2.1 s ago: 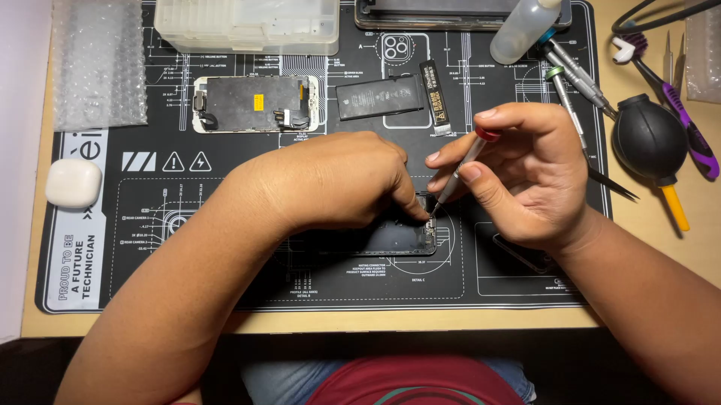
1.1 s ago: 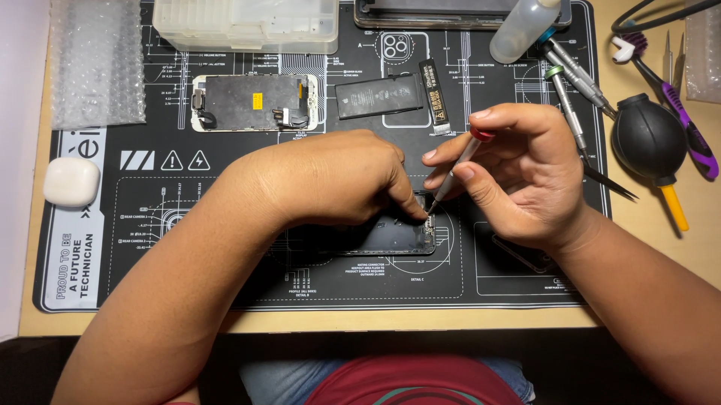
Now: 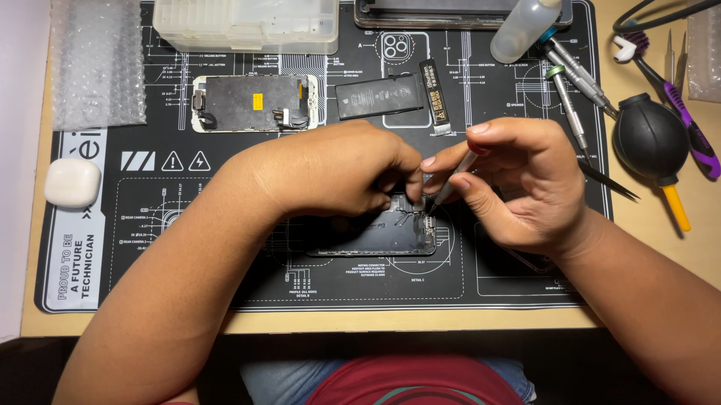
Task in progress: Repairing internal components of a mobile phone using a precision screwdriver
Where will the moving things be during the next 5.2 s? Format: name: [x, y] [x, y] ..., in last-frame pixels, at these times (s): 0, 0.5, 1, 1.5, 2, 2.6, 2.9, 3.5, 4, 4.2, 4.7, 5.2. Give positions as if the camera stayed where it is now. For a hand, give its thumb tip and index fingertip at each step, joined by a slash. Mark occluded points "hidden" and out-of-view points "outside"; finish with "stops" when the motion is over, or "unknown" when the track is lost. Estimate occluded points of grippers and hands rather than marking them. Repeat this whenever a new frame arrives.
red-capped precision screwdriver: [455, 178] [454, 187] [443, 210] [445, 209] [448, 203] [441, 201] [442, 201] [578, 55] [552, 56] [550, 58] [542, 75] [486, 103]
left hand: [378, 198]/[411, 205] [376, 200]/[394, 191] [378, 203]/[390, 192] [379, 203]/[390, 190] [379, 203]/[391, 192] [376, 201]/[391, 191] [380, 205]/[392, 190] [377, 201]/[387, 190] [379, 203]/[388, 190] stops
right hand: [460, 183]/[482, 140] [448, 203]/[471, 157] [435, 218]/[464, 203] [449, 220]/[465, 197] [438, 219]/[466, 194] [441, 211]/[456, 193] [441, 211]/[454, 190] [573, 58]/[633, 4] [550, 58]/outside [550, 57]/outside [553, 77]/[602, 18] [495, 96]/[524, 37]

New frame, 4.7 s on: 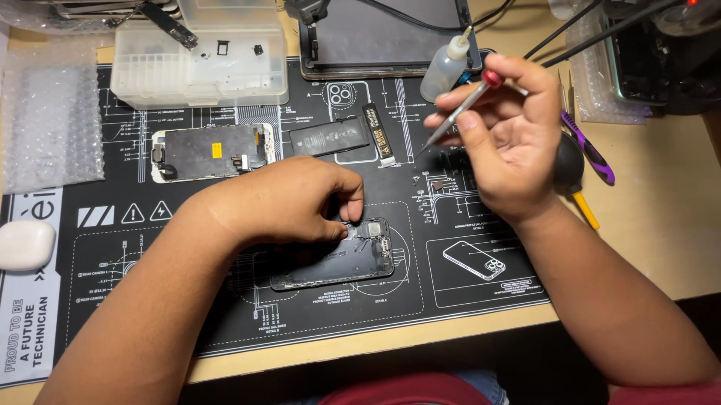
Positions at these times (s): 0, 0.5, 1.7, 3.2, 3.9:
red-capped precision screwdriver: [456, 115] [419, 138] [419, 139] [398, 234] [396, 231]
right hand: [465, 116]/[490, 72] [425, 133]/[440, 85] [425, 130]/[441, 83] [401, 239]/[412, 218] [399, 237]/[408, 213]

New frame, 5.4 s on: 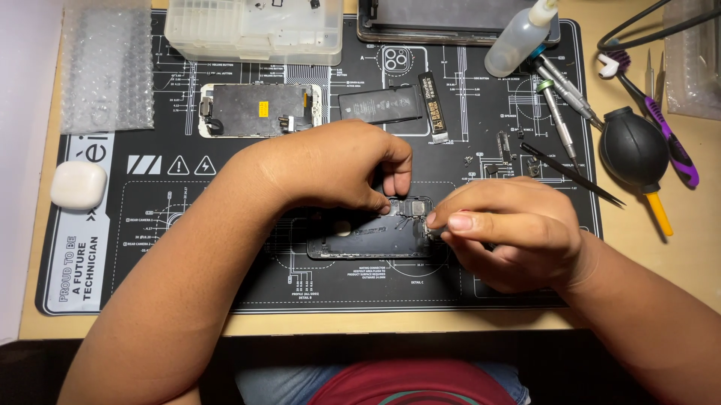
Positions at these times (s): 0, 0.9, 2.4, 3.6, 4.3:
red-capped precision screwdriver: [442, 230] [444, 232] [450, 237] [579, 108] [569, 111]
right hand: [451, 232]/[461, 222] [427, 246]/[466, 232] [452, 235]/[444, 240] [549, 122]/[533, 126] [529, 123]/[532, 128]

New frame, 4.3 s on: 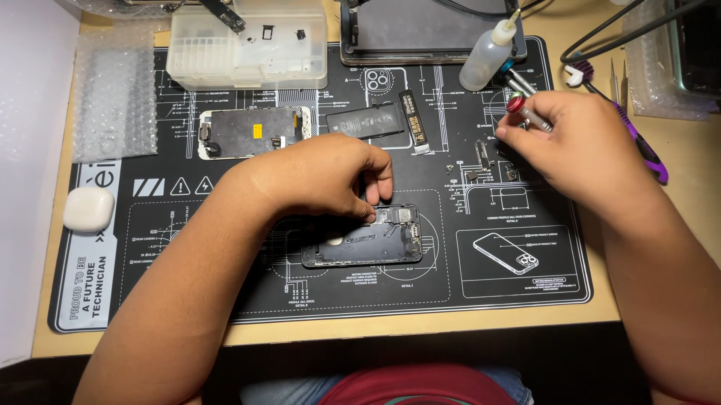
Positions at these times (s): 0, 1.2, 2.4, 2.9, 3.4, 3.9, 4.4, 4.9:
red-capped precision screwdriver: [537, 119] [548, 134] [531, 143] [453, 219] [439, 211] stops
small metal bracket: [482, 154] [482, 154] [487, 159] [420, 230] hidden hidden hidden hidden
left hand: [366, 219]/[379, 202] [366, 215]/[378, 203] [360, 214]/[381, 201] [369, 213]/[385, 203] [384, 212]/[382, 200] [395, 212]/[383, 204] stops
right hand: [502, 132]/[506, 136] [512, 138]/[508, 132] [494, 152]/[495, 158] [421, 234]/[423, 241] [409, 227]/[411, 233] stops

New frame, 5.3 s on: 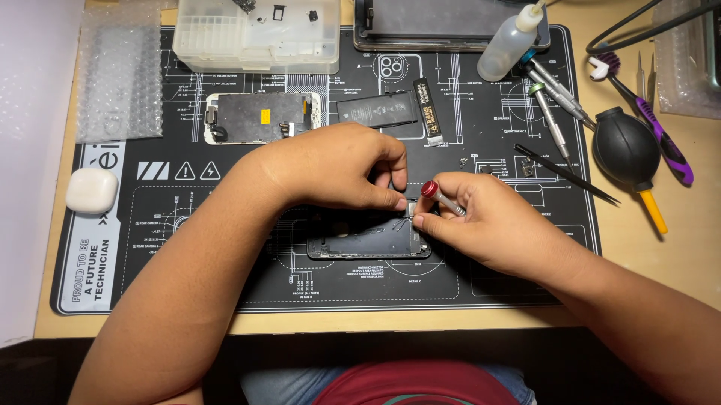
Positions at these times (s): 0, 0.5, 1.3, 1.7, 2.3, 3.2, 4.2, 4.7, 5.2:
red-capped precision screwdriver: [449, 204] [468, 186] [464, 211] [460, 210] [462, 210] [463, 209] [458, 211] stops
left hand: [400, 204]/[393, 192] [415, 230]/[407, 205] [413, 236]/[404, 204] [413, 234]/[403, 203] [416, 240]/[404, 204] stops
right hand: [413, 220]/[420, 222] [451, 189]/[451, 218] [471, 191]/[455, 215] [467, 191]/[449, 214] [468, 191]/[453, 213] [472, 191]/[454, 212] [467, 192]/[449, 213] stops

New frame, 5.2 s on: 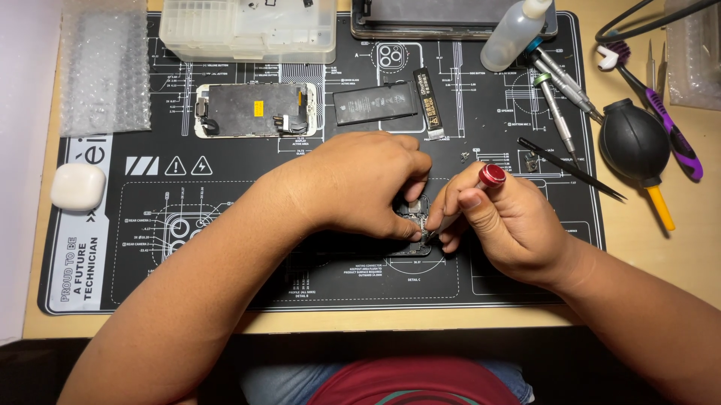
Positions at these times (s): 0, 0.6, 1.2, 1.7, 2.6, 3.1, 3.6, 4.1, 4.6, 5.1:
red-capped precision screwdriver: [460, 208] [460, 207] [461, 209] [462, 209] [469, 274] [455, 271] [444, 270] [453, 274] [448, 273] [661, 164]
right hand: [466, 192]/[451, 212] [468, 189]/[454, 210] [465, 194]/[455, 213] [467, 193]/[457, 212] [443, 281]/[445, 259] [430, 262]/[430, 240] [425, 261]/[438, 248] [436, 256]/[425, 241] [439, 259]/[419, 244] [714, 163]/[635, 153]

